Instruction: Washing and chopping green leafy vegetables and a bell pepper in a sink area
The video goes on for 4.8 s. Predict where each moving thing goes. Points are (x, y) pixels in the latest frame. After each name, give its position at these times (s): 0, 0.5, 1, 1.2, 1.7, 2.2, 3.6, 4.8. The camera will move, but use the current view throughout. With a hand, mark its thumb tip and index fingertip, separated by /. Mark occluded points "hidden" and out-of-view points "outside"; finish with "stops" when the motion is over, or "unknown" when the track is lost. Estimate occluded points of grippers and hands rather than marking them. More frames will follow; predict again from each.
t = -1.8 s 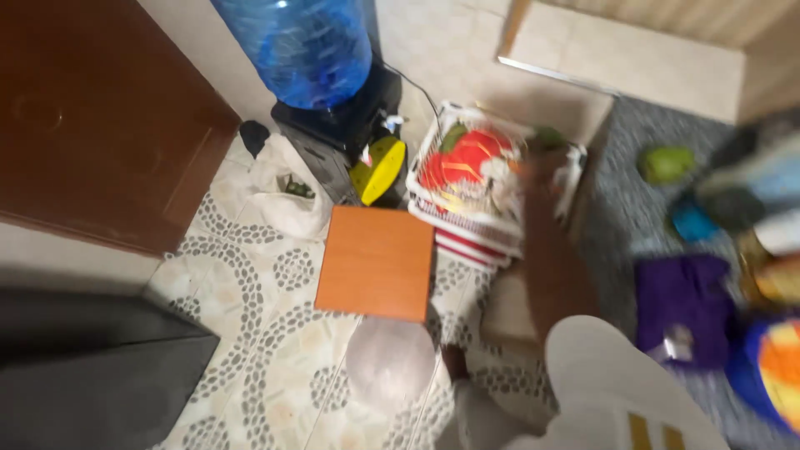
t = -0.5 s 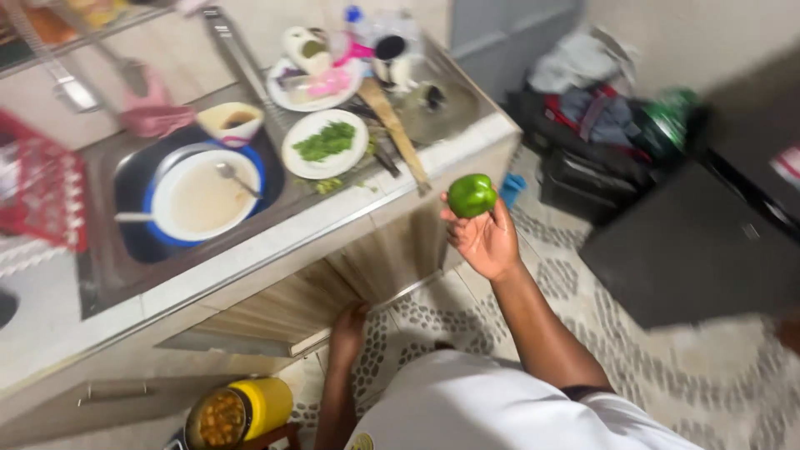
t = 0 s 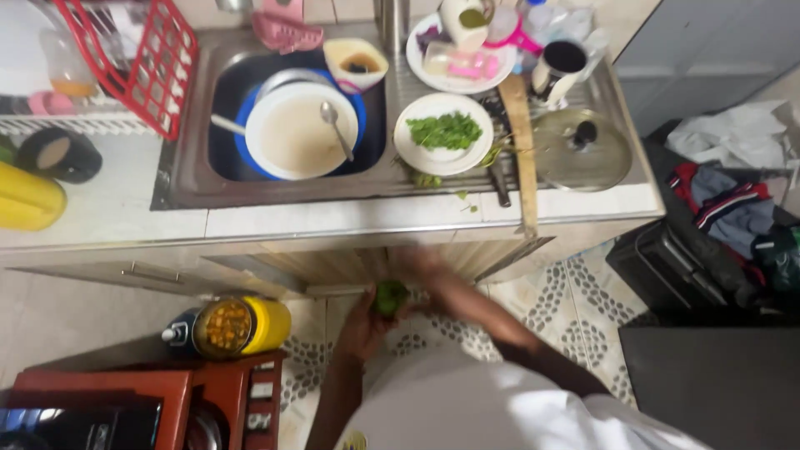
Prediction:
green bell pepper: (389, 297) (313, 218) (334, 175) (388, 126) (415, 108) (426, 108) (439, 106) (438, 115)
white plate of chopped greens: (444, 134) (438, 129) (500, 65) (566, 33) (559, 26) stops
kitchen knife: (496, 177) (496, 177) (496, 177) (496, 177) (496, 177) hidden (477, 142) (452, 155)
left hand: (372, 285)/(395, 286) (293, 195)/(323, 202) (319, 147)/(345, 156) (364, 98)/(385, 106) (399, 82)/(423, 95) (406, 82)/(431, 94) (433, 74)/(444, 89) (434, 89)/(446, 98)
right hand: (399, 312)/(392, 263) (468, 157)/(485, 148) (546, 98)/(573, 93) (601, 75)/(630, 67) (582, 93)/(590, 91) (490, 183)/(502, 156) (489, 161)/(492, 148) (458, 166)/(462, 159)

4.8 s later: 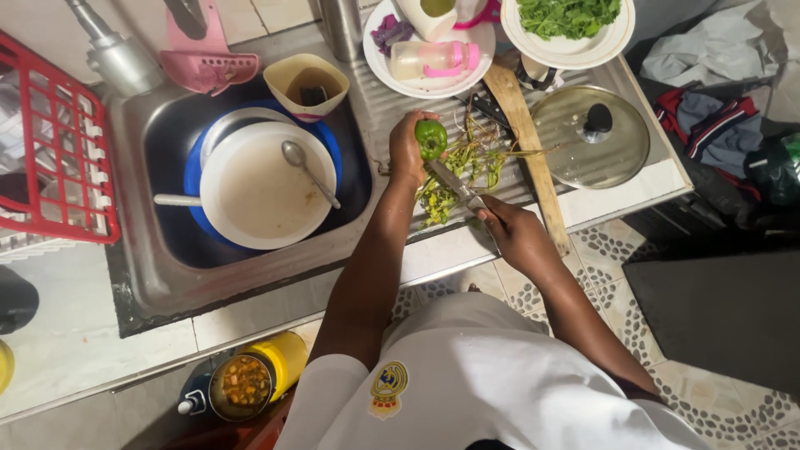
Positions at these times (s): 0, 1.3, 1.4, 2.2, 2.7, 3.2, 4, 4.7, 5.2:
green bell pepper: (430, 138) (434, 140) (434, 137) (414, 127) (425, 111) (422, 130) (420, 128) (418, 130) (426, 126)
kitchen knife: (465, 194) (473, 200) (472, 197) (444, 199) (465, 171) (466, 179) (460, 183) (448, 188) (452, 201)
left hand: (419, 111)/(436, 117) (425, 107)/(439, 115) (425, 108)/(439, 115) (381, 107)/(404, 107) (398, 102)/(413, 86) (409, 101)/(424, 109) (410, 105)/(425, 110) (402, 110)/(419, 114) (406, 114)/(420, 111)
right hand: (481, 213)/(480, 198) (501, 217)/(490, 207) (501, 216)/(488, 206) (460, 219)/(445, 209) (486, 199)/(477, 195) (486, 196)/(481, 186) (479, 200)/(467, 189) (470, 209)/(459, 210) (463, 206)/(448, 207)

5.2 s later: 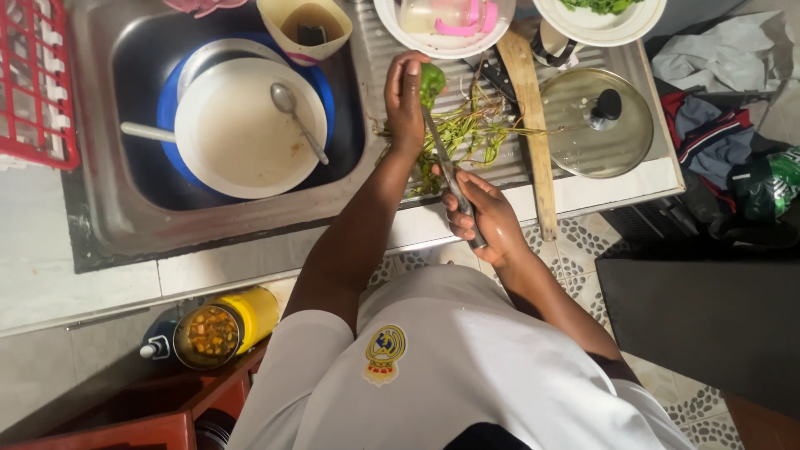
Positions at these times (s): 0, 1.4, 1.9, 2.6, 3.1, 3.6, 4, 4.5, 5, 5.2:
green bell pepper: (430, 82) (419, 85) (418, 87) (436, 88) (451, 95) (419, 79) (424, 77) (426, 92) (432, 97) (433, 97)
kitchen knife: (448, 169) (439, 162) (443, 166) (447, 172) (473, 178) (489, 158) (488, 151) (444, 127) (434, 120) (430, 117)
left hand: (411, 65)/(426, 65) (403, 60)/(418, 63) (399, 62)/(412, 63) (413, 63)/(427, 63) (437, 63)/(450, 66) (399, 56)/(417, 54) (392, 52)/(422, 58) (412, 55)/(422, 72) (415, 58)/(437, 74) (414, 58)/(441, 74)
right hand: (458, 176)/(442, 175) (461, 182)/(450, 182) (464, 192)/(453, 178) (462, 183)/(445, 175) (485, 184)/(460, 173) (498, 193)/(490, 174) (493, 188)/(501, 164) (456, 165)/(462, 145) (452, 164)/(455, 158) (450, 163)/(453, 161)

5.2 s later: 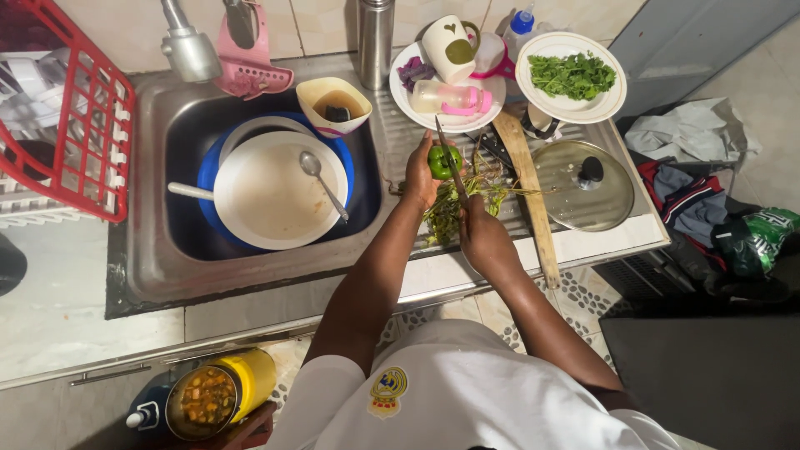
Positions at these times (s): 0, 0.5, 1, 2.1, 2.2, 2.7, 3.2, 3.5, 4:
green bell pepper: (444, 161) (443, 161) (440, 158) (284, 149) (278, 155) (273, 150) (269, 144) (266, 141) hidden
kitchen knife: (454, 171) (447, 160) (451, 163) hidden hidden (469, 195) stops
left hand: (428, 131)/(450, 144) (429, 137)/(449, 140) (426, 131)/(442, 139) (261, 139)/(285, 136) (252, 148)/(272, 144) (239, 148)/(258, 136) (250, 158)/(258, 143) (257, 157)/(264, 139) (255, 169)/(254, 144)
right hand: (463, 214)/(465, 213) (455, 206)/(459, 200) (455, 205)/(460, 207) (364, 146)/(368, 113) (290, 86)/(299, 45) (226, 126)/(220, 111) (233, 151)/(245, 146) (234, 139)/(239, 123) (240, 175)/(216, 144)

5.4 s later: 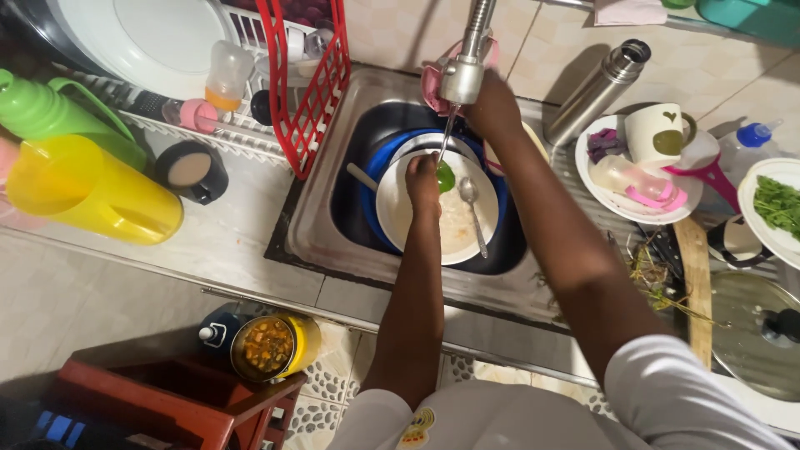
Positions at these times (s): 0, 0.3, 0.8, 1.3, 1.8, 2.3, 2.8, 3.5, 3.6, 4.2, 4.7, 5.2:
green bell pepper: (444, 176) (453, 180) (437, 167) (526, 186) (539, 181) (593, 207) (591, 241) (596, 246) (593, 244) (621, 259) (609, 281) (627, 268)
kitchen knife: (623, 286) (623, 286) (623, 286) (623, 286) (658, 317) (660, 302) (631, 284) (621, 291) (618, 292) (628, 287) (698, 264) (751, 274)
green bell pepper half: hidden hidden hidden hidden hidden hidden hidden hidden hidden (649, 257) (652, 289) (669, 289)
left hand: (435, 151)/(433, 157) (446, 154)/(448, 164) (424, 149)/(438, 162) (542, 196)/(524, 156) (544, 186)/(549, 163) (608, 193)/(577, 187) (589, 219)/(598, 231) (589, 214)/(596, 229) (578, 212)/(600, 233) (634, 241)/(641, 245) (632, 274)/(640, 255) (632, 249)/(647, 254)
right hand: (451, 99)/(462, 86) (465, 41)/(460, 47) (496, 201)/(494, 197) (619, 327)/(641, 320) (650, 340)/(657, 322) (641, 340)/(641, 327) (614, 323)/(617, 321) (608, 317)/(609, 311) (606, 323)/(608, 311) (614, 309)/(608, 317) (649, 289)/(662, 287) (687, 300)/(688, 304)

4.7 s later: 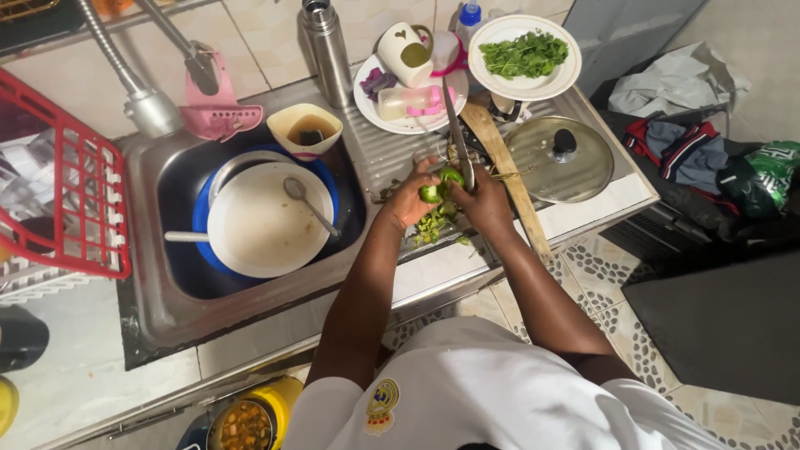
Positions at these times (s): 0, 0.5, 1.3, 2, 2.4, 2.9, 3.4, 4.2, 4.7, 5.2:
green bell pepper: (431, 191) (434, 173) (409, 163) (415, 166) (412, 162) (396, 162) (396, 161) (398, 160) (401, 160) (406, 161)
kitchen knife: (459, 141) (502, 124) (456, 143) (558, 24) (565, 15) (430, 180) (418, 201) (423, 198) (421, 196) (419, 205)
green bell pepper half: (451, 179) (471, 170) (468, 171) (528, 66) (531, 66) (526, 71) stops
left hand: (439, 175)/(441, 156) (424, 157)/(443, 153) (399, 149)/(407, 146) (410, 152)/(420, 145) (402, 150)/(418, 144) (386, 148)/(393, 136) (391, 147)/(394, 141) (383, 146)/(401, 138) (387, 146)/(406, 139) (393, 146)/(410, 139)
right hand: (448, 180)/(460, 172) (488, 169)/(492, 172) (480, 174)/(478, 157) (543, 62)/(554, 56) (550, 54)/(560, 60) (453, 205)/(449, 216) (436, 226)/(446, 238) (437, 225)/(449, 234) (435, 222)/(445, 230) (433, 229)/(431, 238)

